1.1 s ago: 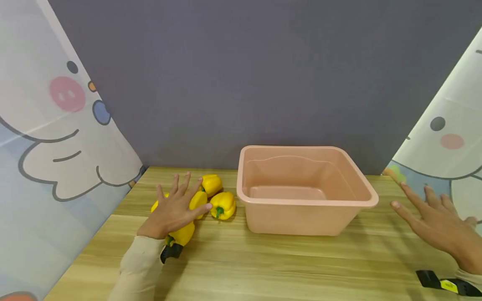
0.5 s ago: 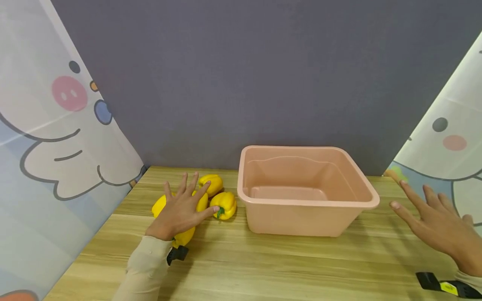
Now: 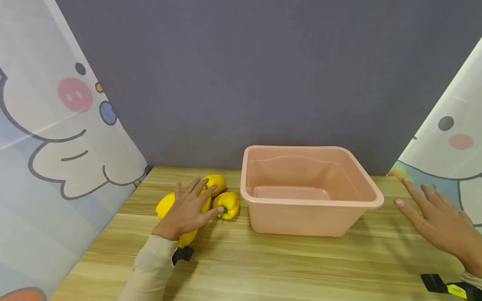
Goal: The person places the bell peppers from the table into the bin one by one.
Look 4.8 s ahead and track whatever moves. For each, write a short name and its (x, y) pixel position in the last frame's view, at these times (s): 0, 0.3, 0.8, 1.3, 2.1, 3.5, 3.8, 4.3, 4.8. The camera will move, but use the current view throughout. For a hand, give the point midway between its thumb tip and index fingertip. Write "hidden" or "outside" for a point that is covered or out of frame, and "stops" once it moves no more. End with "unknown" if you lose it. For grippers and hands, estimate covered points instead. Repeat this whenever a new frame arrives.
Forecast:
left hand: (217, 200) (221, 200) (225, 203) (232, 213) (229, 215) (202, 221) (190, 220) (180, 221) (181, 224)
right hand: (411, 192) (408, 191) (402, 187) (393, 186) (391, 176) (376, 179) (374, 180) stops

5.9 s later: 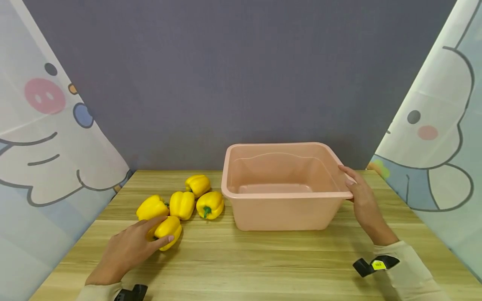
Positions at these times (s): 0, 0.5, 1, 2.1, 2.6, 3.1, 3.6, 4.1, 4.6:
yellow bell pepper: (168, 232) (169, 232) (171, 231) (177, 227) (183, 224) (186, 223) (198, 212) (205, 200) (208, 191)
left hand: (166, 231) (168, 230) (169, 228) (172, 224) (175, 223) (179, 222) (190, 211) (199, 197) (201, 185)

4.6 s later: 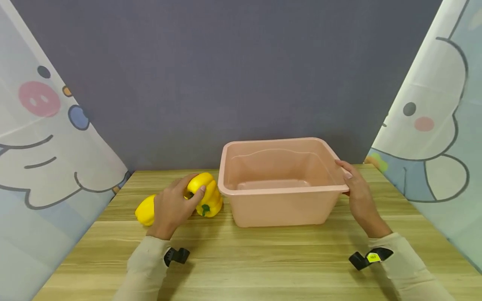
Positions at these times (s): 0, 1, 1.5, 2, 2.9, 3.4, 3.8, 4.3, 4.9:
yellow bell pepper: (202, 188) (204, 172) (214, 166) (227, 165) (236, 159) (244, 156) (249, 153) (256, 158) (261, 158)
left hand: (198, 184) (197, 164) (209, 157) (224, 156) (236, 150) (244, 148) (253, 146) (263, 152) (269, 153)

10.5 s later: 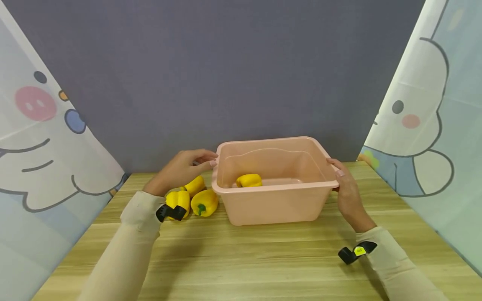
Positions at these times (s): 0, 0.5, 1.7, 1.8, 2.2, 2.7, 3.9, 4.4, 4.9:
left hand: (215, 161) (201, 177) (204, 192) (206, 192) (206, 195) (206, 198) (212, 202) stops

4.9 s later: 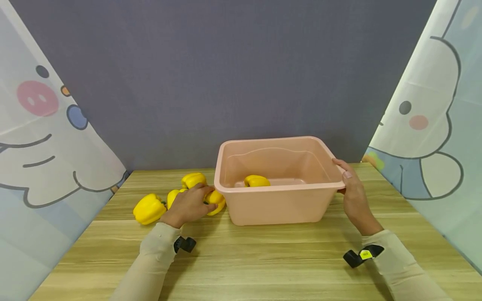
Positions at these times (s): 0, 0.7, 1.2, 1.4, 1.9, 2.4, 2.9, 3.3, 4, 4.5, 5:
yellow bell pepper: (215, 201) (213, 194) (206, 185) (204, 181) (199, 177) (197, 174) (197, 172) (198, 169) (199, 168) (201, 167) (203, 166)
left hand: (214, 200) (212, 191) (203, 179) (201, 176) (193, 170) (190, 165) (187, 161) (188, 160) (190, 159) (191, 159) (194, 158)

